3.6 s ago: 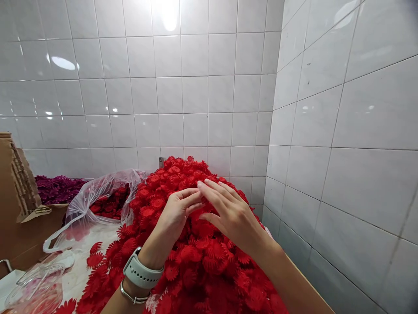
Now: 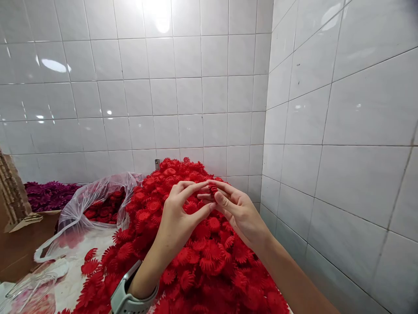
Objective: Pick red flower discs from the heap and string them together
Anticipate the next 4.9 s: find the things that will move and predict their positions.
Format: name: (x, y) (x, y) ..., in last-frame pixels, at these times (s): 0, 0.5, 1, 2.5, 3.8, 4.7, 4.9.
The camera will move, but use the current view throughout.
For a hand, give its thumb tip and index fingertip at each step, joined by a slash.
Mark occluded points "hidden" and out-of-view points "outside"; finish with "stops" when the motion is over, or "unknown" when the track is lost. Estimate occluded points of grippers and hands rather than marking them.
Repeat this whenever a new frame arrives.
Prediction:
small stack of red flower discs: (212, 189) (220, 184) (210, 197) (214, 193) (215, 191) (219, 190) (214, 189)
left hand: (211, 202)/(212, 183) (205, 190)/(205, 188) (209, 195)/(211, 203) (214, 201)/(212, 189) (210, 197)/(215, 185) (214, 200)/(210, 182) (214, 195)/(207, 177)
right hand: (214, 190)/(207, 182) (218, 187)/(216, 184) (206, 205)/(206, 176) (219, 193)/(225, 180) (208, 207)/(219, 185) (221, 194)/(232, 181) (218, 199)/(226, 185)

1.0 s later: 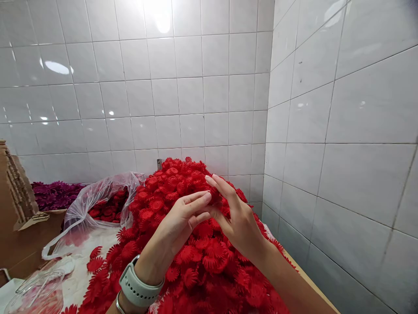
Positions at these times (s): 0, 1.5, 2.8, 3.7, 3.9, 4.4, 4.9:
small stack of red flower discs: (213, 195) (217, 191) (218, 189) (222, 188) (217, 188) (217, 192) (221, 193)
left hand: (212, 194)/(214, 201) (217, 199)/(214, 188) (213, 195)/(218, 184) (217, 198)/(213, 180) (216, 193)/(210, 176) (222, 204)/(214, 193) (218, 198)/(215, 200)
right hand: (209, 203)/(208, 175) (221, 192)/(227, 178) (210, 205)/(221, 183) (224, 192)/(234, 179) (221, 197)/(229, 183) (222, 200)/(232, 189) (224, 200)/(231, 189)

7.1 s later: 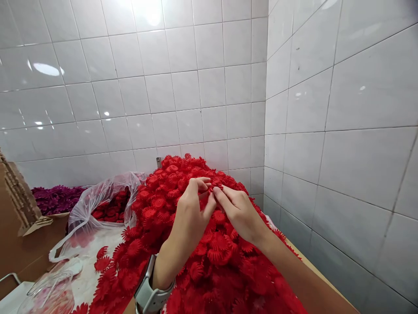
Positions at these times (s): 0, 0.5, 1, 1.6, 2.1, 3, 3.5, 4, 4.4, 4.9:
small stack of red flower discs: (211, 189) (216, 192) (238, 177) (225, 185) (219, 192) (222, 193) (216, 198) (222, 203) (219, 207) (216, 210)
left hand: (213, 193)/(210, 191) (213, 191)/(204, 213) (204, 183)/(196, 205) (220, 199)/(220, 186) (217, 198)/(217, 185) (204, 187)/(208, 196) (212, 193)/(208, 210) (217, 204)/(220, 212) (219, 202)/(217, 212) (212, 208)/(213, 220)
right hand: (213, 187)/(220, 207) (218, 187)/(227, 209) (236, 172)/(253, 200) (215, 188)/(238, 210) (222, 192)/(228, 218) (224, 187)/(233, 223) (215, 200)/(229, 236) (217, 204)/(236, 237) (208, 216)/(238, 230) (208, 219)/(239, 233)

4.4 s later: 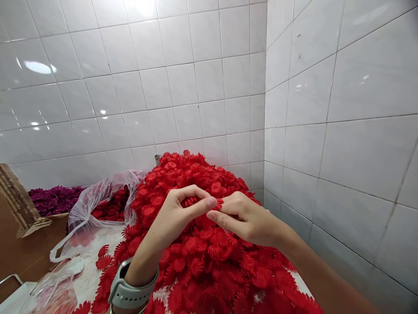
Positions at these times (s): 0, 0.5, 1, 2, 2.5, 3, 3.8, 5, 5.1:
small stack of red flower discs: (217, 204) (214, 206) (213, 200) (218, 202) (230, 178) (215, 190) (224, 193) (216, 188) (215, 189)
left hand: (217, 198)/(215, 209) (210, 205)/(211, 217) (211, 199)/(206, 214) (211, 197)/(207, 209) (196, 186)/(184, 201) (214, 193)/(213, 181) (201, 183)/(201, 190) (217, 197)/(218, 192) (219, 200)/(217, 191)
right hand: (206, 214)/(237, 227) (207, 217)/(239, 230) (212, 207)/(238, 218) (220, 192)/(227, 209) (234, 173)/(238, 189) (217, 187)/(232, 207) (227, 179)/(236, 208) (223, 173)/(223, 205) (226, 172)/(224, 206)

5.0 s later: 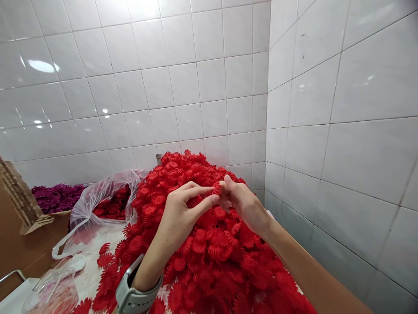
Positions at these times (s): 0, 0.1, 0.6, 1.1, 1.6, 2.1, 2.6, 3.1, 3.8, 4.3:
small stack of red flower discs: (217, 188) (216, 189) (211, 192) (219, 196) (217, 192) (213, 192) (214, 189) (212, 193) (192, 189) (194, 201)
left hand: (219, 197)/(219, 192) (220, 200)/(218, 191) (208, 188)/(206, 187) (220, 199)/(221, 200) (216, 194)/(218, 199) (215, 195)/(207, 212) (214, 190)/(201, 207) (213, 190)/(196, 213) (207, 180)/(188, 204) (194, 171)/(212, 197)
right hand: (225, 174)/(224, 205) (227, 172)/(225, 206) (214, 190)/(226, 212) (213, 192)/(235, 222) (225, 172)/(233, 214) (215, 195)/(228, 211) (228, 171)/(238, 210) (206, 210)/(227, 210) (213, 189)/(235, 199) (216, 188)/(227, 196)

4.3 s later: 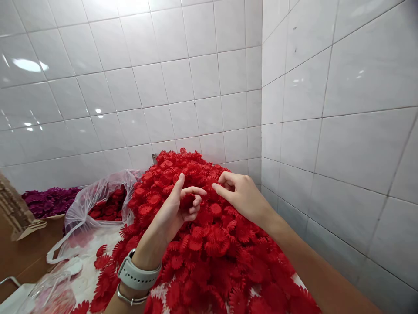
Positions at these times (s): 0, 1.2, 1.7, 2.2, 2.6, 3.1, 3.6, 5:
small stack of red flower discs: (187, 200) (210, 189) (212, 190) (207, 189) (214, 180) (221, 183) (207, 187) (209, 185)
left hand: (187, 169)/(206, 195) (211, 198)/(213, 184) (213, 199)/(214, 185) (216, 199)/(209, 190) (198, 185)/(192, 194) (185, 185)/(178, 181) (208, 192)/(215, 189) (202, 187)/(209, 189)
right hand: (210, 186)/(221, 194) (220, 176)/(221, 207) (214, 190)/(219, 198) (209, 194)/(219, 201) (226, 179)/(239, 190) (227, 176)/(235, 183) (215, 179)/(221, 196) (214, 183)/(222, 196)

